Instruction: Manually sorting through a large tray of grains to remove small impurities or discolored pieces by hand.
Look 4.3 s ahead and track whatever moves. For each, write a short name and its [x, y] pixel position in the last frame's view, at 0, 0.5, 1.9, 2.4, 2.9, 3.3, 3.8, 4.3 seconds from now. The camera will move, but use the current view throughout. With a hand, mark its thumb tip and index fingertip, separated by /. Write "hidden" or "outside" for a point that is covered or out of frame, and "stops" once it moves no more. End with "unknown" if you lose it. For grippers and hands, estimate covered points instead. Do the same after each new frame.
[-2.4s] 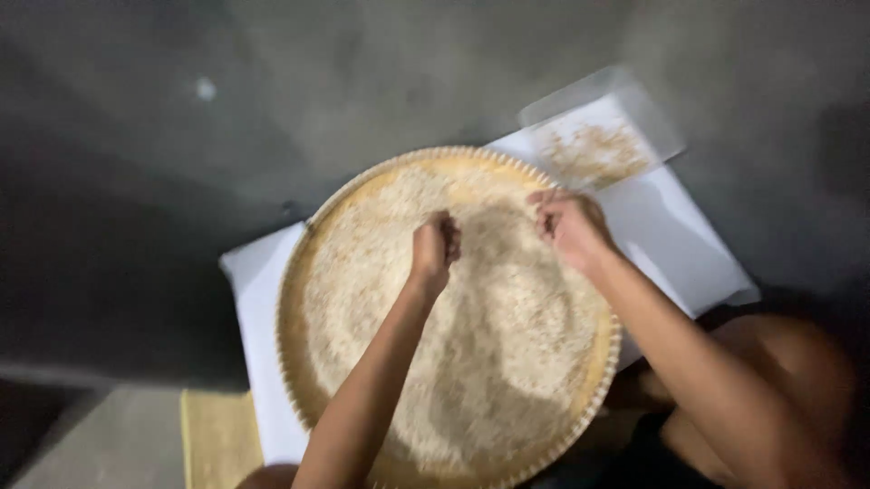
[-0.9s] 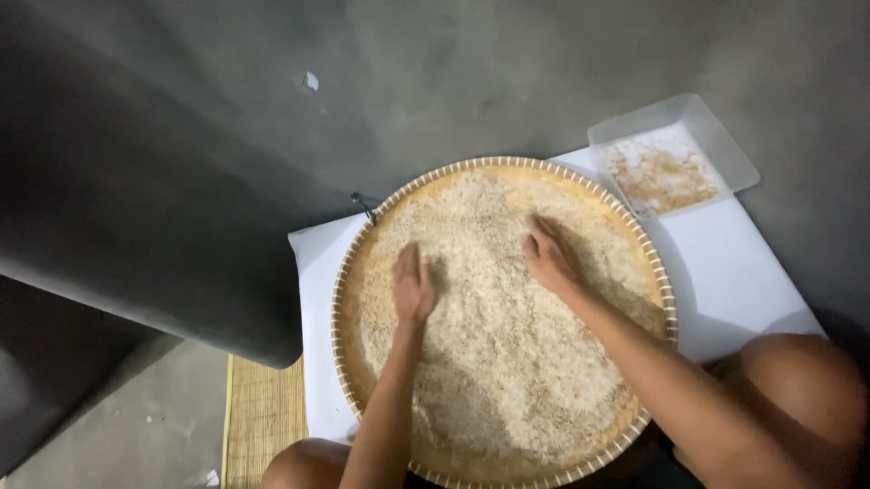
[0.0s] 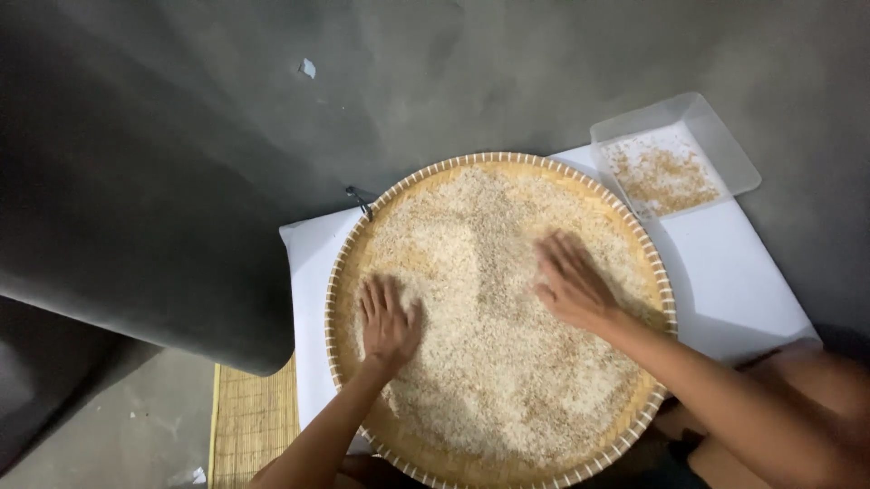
left hand: [417, 297]/[389, 275] [426, 216]/[406, 197] [471, 385]/[467, 298] [439, 299]/[451, 242] [421, 322]/[409, 284] [480, 281]/[451, 256] [497, 421]/[477, 336] [468, 352]/[488, 284]
right hand: [535, 283]/[536, 244] [494, 203]/[507, 172] [547, 359]/[514, 283] [519, 282]/[491, 227] [554, 283]/[555, 248] [511, 284]/[518, 251] [569, 403]/[533, 320] [541, 333]/[499, 268]

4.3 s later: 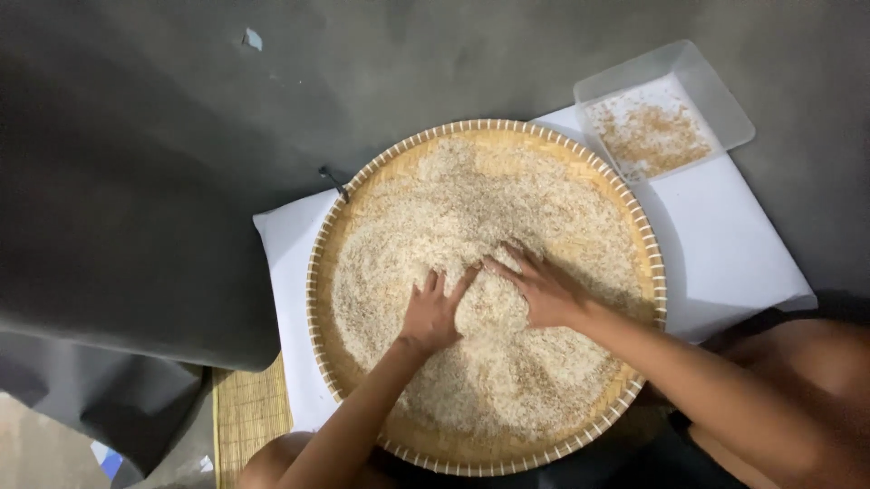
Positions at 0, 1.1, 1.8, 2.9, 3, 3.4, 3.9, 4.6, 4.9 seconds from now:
left hand: [459, 338]/[474, 266] [410, 254]/[398, 239] [446, 244]/[463, 245] [436, 189]/[439, 184] [434, 187]/[444, 190] [473, 273]/[481, 262] [482, 356]/[478, 276] [478, 414]/[477, 339] [474, 353]/[480, 307]
right hand: [533, 314]/[483, 250] [502, 241]/[516, 213] [481, 250]/[482, 238] [474, 197]/[480, 180] [469, 203]/[464, 200] [504, 277]/[492, 268] [522, 353]/[499, 270] [556, 396]/[520, 317] [530, 334]/[495, 298]

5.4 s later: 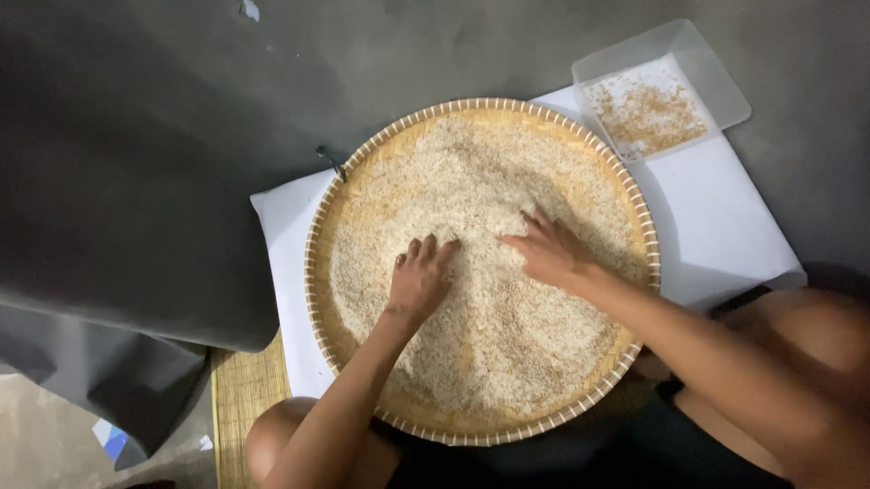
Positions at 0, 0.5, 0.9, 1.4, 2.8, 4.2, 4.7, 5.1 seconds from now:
left hand: [446, 279]/[456, 246] [468, 282]/[463, 284] [466, 279]/[462, 282] [471, 289]/[471, 289] [459, 256]/[460, 274] [458, 250]/[461, 263] [455, 249]/[459, 261] [482, 308]/[488, 303]
right hand: [520, 258]/[492, 233] [520, 313]/[513, 317] [505, 323]/[501, 323] [519, 279]/[514, 268] [519, 320]/[515, 325] [494, 359]/[496, 364] [508, 306]/[503, 301] [518, 284]/[509, 287]

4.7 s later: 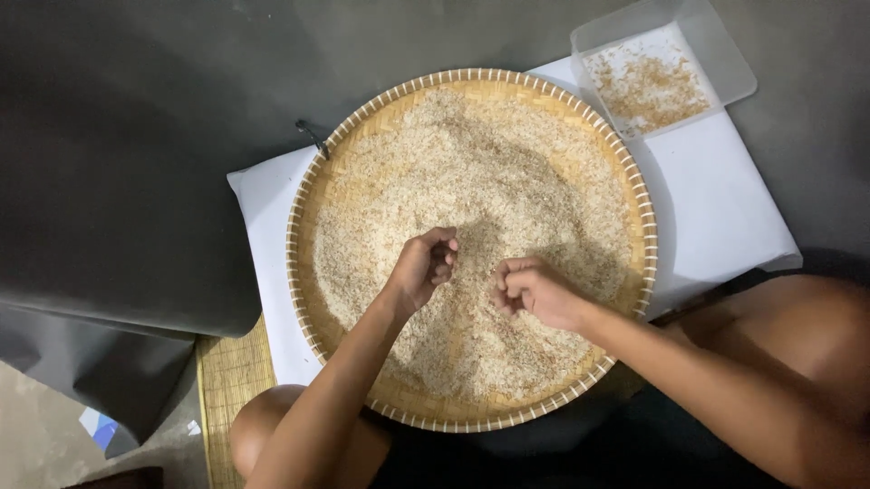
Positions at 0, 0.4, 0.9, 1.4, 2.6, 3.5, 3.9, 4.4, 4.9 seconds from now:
left hand: [454, 230]/[457, 244] [480, 292]/[486, 287] [491, 294]/[491, 296] [456, 257]/[462, 252] [455, 257]/[464, 252] [453, 291]/[459, 293] [460, 292]/[458, 294] [434, 245]/[438, 247] [432, 244]/[439, 246]
right hand: [508, 290]/[503, 285] [519, 269]/[510, 271] [521, 265]/[508, 265] [502, 307]/[497, 312] [516, 300]/[510, 301] [515, 276]/[505, 277] [514, 276]/[503, 281] [514, 290]/[517, 303] [515, 281]/[517, 286]

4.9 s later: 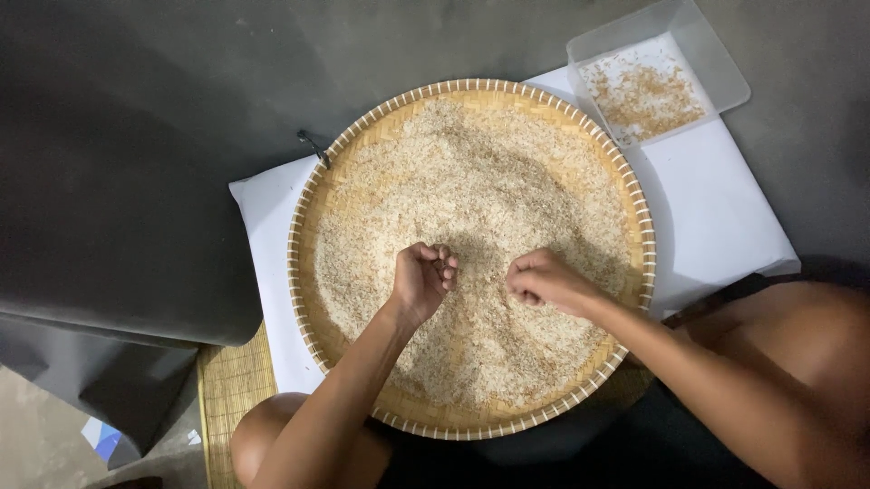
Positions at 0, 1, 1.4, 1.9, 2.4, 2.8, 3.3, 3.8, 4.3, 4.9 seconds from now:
left hand: [433, 250]/[439, 252] [431, 245]/[438, 243] [429, 278]/[431, 289] [427, 292]/[431, 298] [437, 248]/[445, 249] [434, 248]/[443, 249] [451, 242]/[426, 266] [448, 241]/[429, 259] stops
right hand: [515, 287]/[516, 292] [513, 273]/[510, 275] [525, 256]/[522, 251] [522, 256]/[517, 253] [497, 284]/[493, 280] [492, 286]/[493, 284] [483, 292]/[484, 288] [503, 268]/[505, 269] [515, 285]/[523, 293] [519, 267]/[520, 266]

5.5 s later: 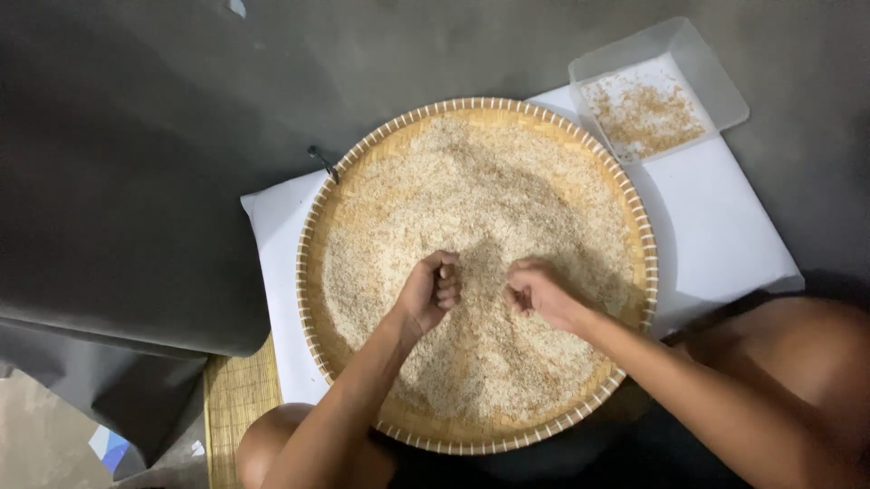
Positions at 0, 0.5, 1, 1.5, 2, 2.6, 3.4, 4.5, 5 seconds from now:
pile of rice grains: [476, 269] [476, 269] [476, 269] [536, 255] [502, 268] [495, 276] [497, 255] [515, 232] [508, 249]
left hand: [457, 255]/[441, 270] [520, 120]/[531, 153] outside [452, 158]/[448, 141] [427, 203]/[425, 193] [478, 271]/[486, 254] [466, 205]/[452, 150] [503, 155]/[482, 143] [512, 309]/[477, 243]
right hand: [507, 277]/[511, 282] [607, 110]/[597, 153] outside [593, 154]/[580, 143] [518, 185]/[530, 170] [507, 280]/[503, 253] [511, 217]/[505, 154] [498, 163]/[505, 158] [552, 295]/[549, 226]

